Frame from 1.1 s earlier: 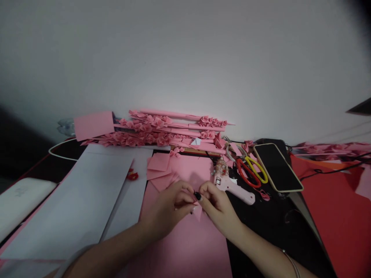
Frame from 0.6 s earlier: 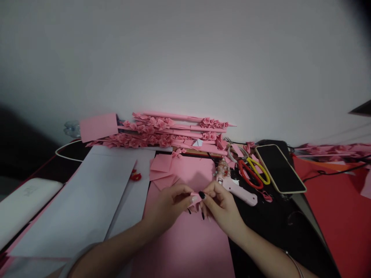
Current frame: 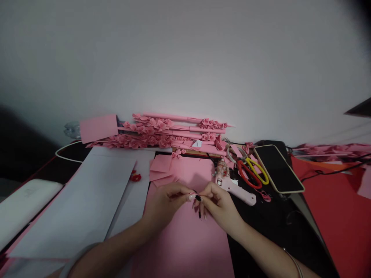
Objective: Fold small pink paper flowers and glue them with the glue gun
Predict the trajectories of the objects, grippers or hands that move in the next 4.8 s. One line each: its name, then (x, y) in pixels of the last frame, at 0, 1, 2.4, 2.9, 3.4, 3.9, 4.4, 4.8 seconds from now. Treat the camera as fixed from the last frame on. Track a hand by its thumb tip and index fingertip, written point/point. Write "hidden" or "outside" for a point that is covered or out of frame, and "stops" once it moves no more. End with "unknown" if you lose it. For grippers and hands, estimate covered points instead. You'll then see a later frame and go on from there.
small folded pink paper: (195, 197) (193, 198) (196, 215) (195, 206) (194, 196) (195, 200) (198, 205) (197, 205)
left hand: (193, 195)/(195, 199) (193, 196)/(192, 205) (200, 220)/(194, 204) (200, 207)/(194, 197) (196, 192)/(193, 190) (196, 194)/(194, 194) (199, 205)/(197, 197) (199, 205)/(197, 195)
right hand: (197, 194)/(201, 201) (193, 199)/(201, 206) (192, 210)/(201, 227) (195, 201)/(202, 217) (199, 196)/(203, 210) (198, 201)/(197, 198) (196, 198)/(201, 203) (198, 197)/(202, 202)

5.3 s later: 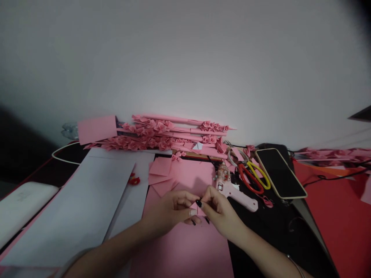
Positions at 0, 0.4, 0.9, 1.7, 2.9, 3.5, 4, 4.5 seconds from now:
left hand: (200, 213)/(200, 205) (199, 212)/(199, 203) (198, 214)/(196, 200) (198, 220)/(197, 205) (199, 219)/(195, 202) (198, 218)/(195, 201) (198, 214)/(195, 198) (198, 213)/(194, 196)
right hand: (198, 200)/(206, 206) (197, 201)/(205, 208) (198, 197)/(207, 208) (198, 203)/(207, 212) (198, 203)/(208, 215) (196, 203)/(204, 219) stops

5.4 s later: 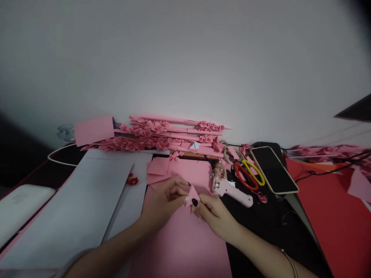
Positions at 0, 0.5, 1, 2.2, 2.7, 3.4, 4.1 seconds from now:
right hand: (194, 199)/(194, 214) (199, 197)/(193, 184) (199, 196)/(191, 184) (200, 198)/(192, 196) (203, 196)/(195, 195) (202, 196)/(192, 191) (199, 201)/(188, 194)

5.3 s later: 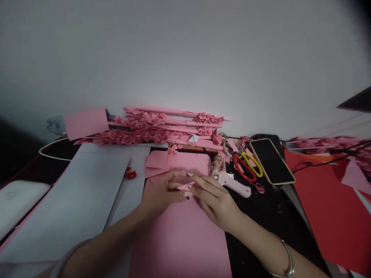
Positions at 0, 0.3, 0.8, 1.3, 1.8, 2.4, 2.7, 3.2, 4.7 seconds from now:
small folded pink paper: (186, 188) (189, 189) (190, 202) (190, 200) (189, 202) (190, 199) stops
left hand: (190, 195)/(187, 177) (191, 196)/(188, 178) (195, 208)/(190, 192) (196, 207)/(190, 192) (195, 212)/(192, 194) (195, 190)/(190, 198) (196, 199)/(190, 196) (196, 201)/(195, 190) (194, 203)/(195, 188)
right hand: (200, 194)/(189, 189) (205, 190)/(200, 179) (195, 197)/(204, 210) (195, 196)/(201, 212) (195, 200)/(202, 214) (195, 201)/(196, 208) (197, 200)/(196, 205) (196, 195)/(201, 201) (199, 184)/(200, 193)

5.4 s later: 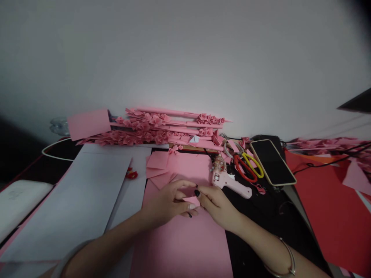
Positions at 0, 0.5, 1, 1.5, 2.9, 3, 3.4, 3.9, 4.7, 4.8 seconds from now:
small folded pink paper: (192, 202) (191, 201) (193, 199) (199, 183) (192, 194) (192, 194) (192, 193) (192, 193) (194, 207) (194, 207)
left hand: (197, 206)/(196, 189) (196, 206)/(196, 189) (196, 203)/(196, 186) (195, 193)/(194, 184) (196, 193)/(196, 196) (196, 193)/(196, 197) (195, 193)/(196, 194) (195, 196)/(193, 188) (198, 210)/(201, 188) (198, 210)/(202, 188)
right hand: (197, 193)/(205, 207) (193, 198)/(199, 208) (197, 192)/(203, 208) (202, 184)/(205, 198) (203, 197)/(191, 187) (203, 198)/(190, 188) (205, 203)/(188, 187) (205, 192)/(198, 188) (195, 200)/(205, 217) (195, 200)/(206, 217)

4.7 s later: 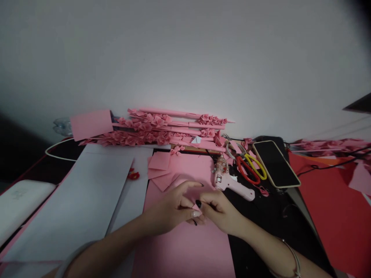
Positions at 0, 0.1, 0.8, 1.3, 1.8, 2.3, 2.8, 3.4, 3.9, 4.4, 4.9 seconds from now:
small folded pink paper: (196, 209) (196, 209) (195, 196) (193, 189) stops
left hand: (200, 212)/(203, 189) (201, 212)/(204, 189) (195, 195)/(199, 189) (192, 188)/(189, 185) (193, 192)/(195, 189) (193, 194)/(189, 195) (194, 194)/(188, 196) (193, 192)/(186, 194) (193, 191)/(186, 194) (191, 192)/(184, 192) (194, 193)/(189, 187)
right hand: (197, 202)/(208, 219) (197, 202)/(208, 219) (199, 195)/(206, 209) (199, 193)/(204, 207) (200, 192)/(203, 199) (199, 197)/(200, 192) (200, 200)/(197, 192) (200, 200)/(196, 193) (201, 200)/(195, 192) (202, 196)/(192, 188) (203, 192)/(191, 190)

